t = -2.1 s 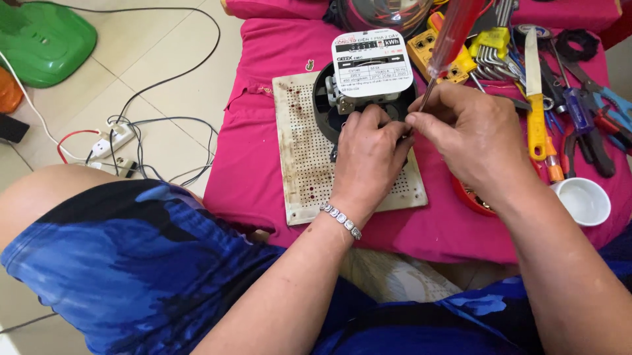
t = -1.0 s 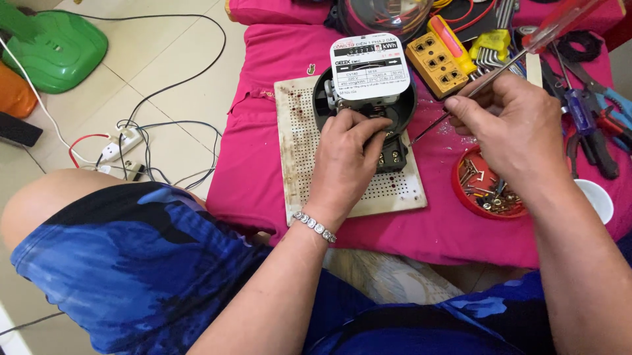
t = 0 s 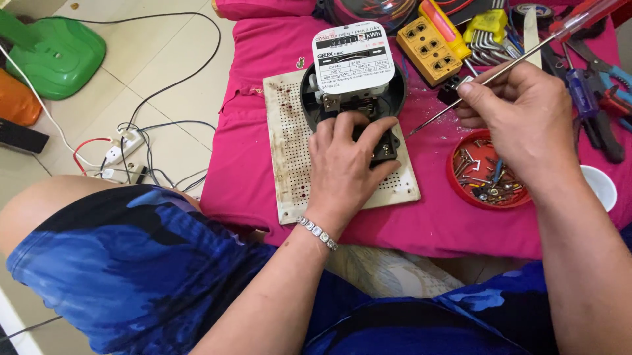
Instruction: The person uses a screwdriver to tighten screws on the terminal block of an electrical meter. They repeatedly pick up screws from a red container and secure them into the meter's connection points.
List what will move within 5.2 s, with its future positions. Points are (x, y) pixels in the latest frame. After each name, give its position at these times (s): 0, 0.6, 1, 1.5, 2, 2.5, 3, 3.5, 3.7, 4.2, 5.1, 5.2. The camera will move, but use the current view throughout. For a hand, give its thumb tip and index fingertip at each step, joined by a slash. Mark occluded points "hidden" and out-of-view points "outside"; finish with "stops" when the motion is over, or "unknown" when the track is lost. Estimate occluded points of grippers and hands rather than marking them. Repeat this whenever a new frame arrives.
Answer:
long screwdriver with red handle: (525, 55) (498, 58) (486, 59) (485, 58) (474, 65) (515, 53) (569, 81) (530, 83) (531, 83) (537, 82) (532, 83) (531, 82)
left hand: (393, 166)/(392, 117) (399, 163)/(393, 119) (399, 163)/(393, 118) (403, 160)/(392, 119) (407, 145)/(401, 120) (404, 136)/(397, 131) (471, 164)/(474, 153) (466, 173)/(468, 165) (460, 161)/(455, 152) (473, 175)/(479, 170) (478, 168)/(478, 163) (478, 174)/(478, 164)
right hand: (469, 90)/(474, 89) (446, 96)/(454, 95) (435, 101)/(442, 95) (434, 101)/(441, 95) (426, 105)/(434, 99) (468, 88)/(470, 77) (537, 122)/(531, 120) (512, 123)/(504, 117) stops

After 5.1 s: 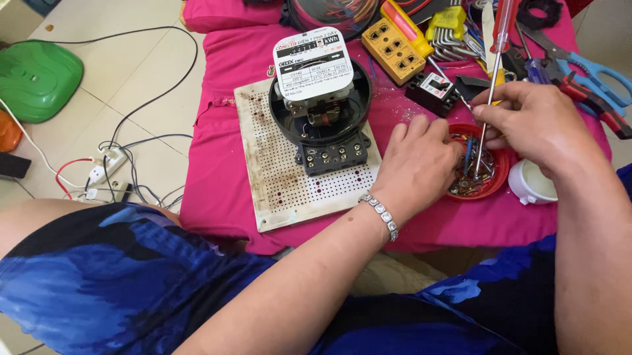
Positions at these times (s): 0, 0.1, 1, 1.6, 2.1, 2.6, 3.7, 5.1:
small silver screw: hidden hidden hidden hidden hidden hidden (420, 141) (409, 154)
left hand: (448, 161)/(449, 155) (449, 167)/(449, 156) (454, 176)/(453, 161) (461, 172)/(456, 164) (435, 143)/(438, 137) (447, 154)/(443, 154) (415, 139)/(423, 126) (404, 138)/(412, 121)

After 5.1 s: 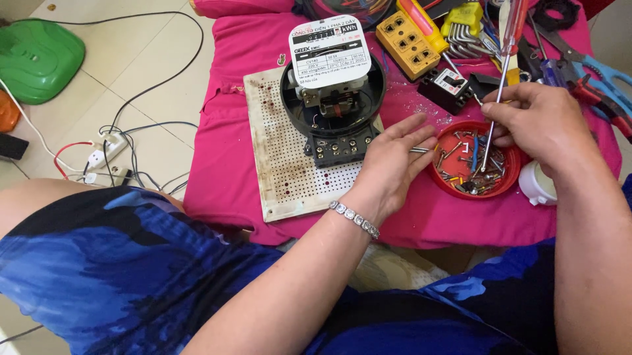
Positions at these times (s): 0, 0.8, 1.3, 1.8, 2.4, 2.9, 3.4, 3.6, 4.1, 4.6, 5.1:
small silver screw: (420, 150) hidden hidden hidden (438, 155) hidden hidden hidden (448, 153) (446, 153) (443, 156)
left hand: (416, 133)/(423, 117) (447, 172)/(440, 176) (445, 158)/(440, 161) (453, 148)/(446, 151) (450, 129)/(468, 128) (465, 149)/(461, 147) (463, 151)/(462, 151) (466, 149)/(471, 147) (434, 118)/(468, 120) (427, 113)/(466, 119) (430, 111)/(466, 120)

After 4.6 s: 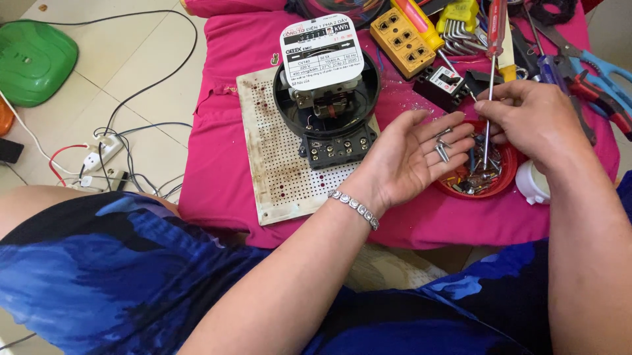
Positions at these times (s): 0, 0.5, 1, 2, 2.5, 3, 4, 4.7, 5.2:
long screwdriver with red handle: (493, 73) (492, 74) (491, 74) (486, 64) (484, 66) (479, 68) stops
left hand: (421, 113)/(460, 118) (423, 112)/(460, 119) (455, 158)/(469, 131) (364, 147)/(378, 127) (297, 162)/(296, 151) (298, 160)/(296, 151) (299, 154)/(290, 152) (292, 147)/(281, 148) (319, 134)/(315, 129)
right hand: (484, 109)/(482, 105) (483, 109)/(483, 105) (484, 111)/(481, 108) (478, 103)/(471, 95) (477, 108)/(474, 99) (474, 109)/(470, 100) stops

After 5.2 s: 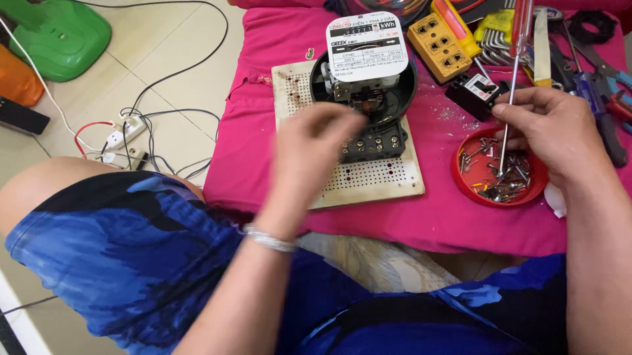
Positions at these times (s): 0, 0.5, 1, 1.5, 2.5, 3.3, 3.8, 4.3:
long screwdriver with red handle: (515, 72) (519, 74) (486, 67) (559, 55) (570, 56) stops
small silver screw: hidden hidden (422, 118) (407, 120) hidden hidden hidden hidden
left hand: (357, 121)/(352, 117) (452, 161)/(457, 141) (426, 127)/(414, 112) (406, 127)/(406, 115) (403, 123)/(397, 120) (400, 125)/(398, 124) stops
right hand: (502, 112)/(502, 104) (507, 111)/(505, 103) (478, 103)/(469, 96) (534, 81)/(533, 68) (547, 78)/(547, 64) stops

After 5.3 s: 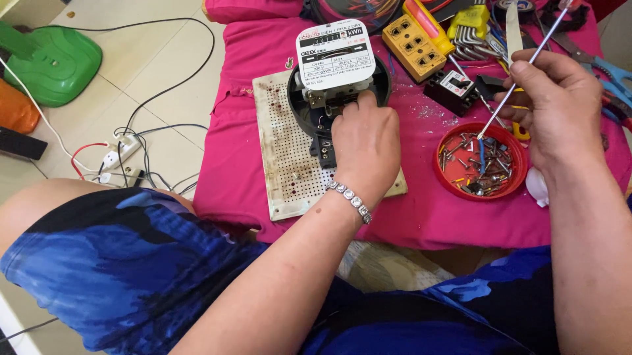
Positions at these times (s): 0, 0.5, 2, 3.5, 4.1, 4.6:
long screwdriver with red handle: (543, 43) (539, 41) (558, 35) (541, 40) (542, 43) (546, 43)
small silver screw: hidden (416, 120) (467, 143) hidden hidden (421, 143)
left hand: (382, 125)/(378, 127) (421, 131)/(411, 104) (459, 150)/(462, 143) (431, 127)/(428, 133) (436, 153)/(427, 160) (285, 140)/(283, 133)
right hand: (519, 68)/(517, 58) (517, 67)/(513, 56) (535, 58)/(533, 47) (517, 65)/(516, 55) (518, 66)/(516, 57) (523, 67)/(520, 58)

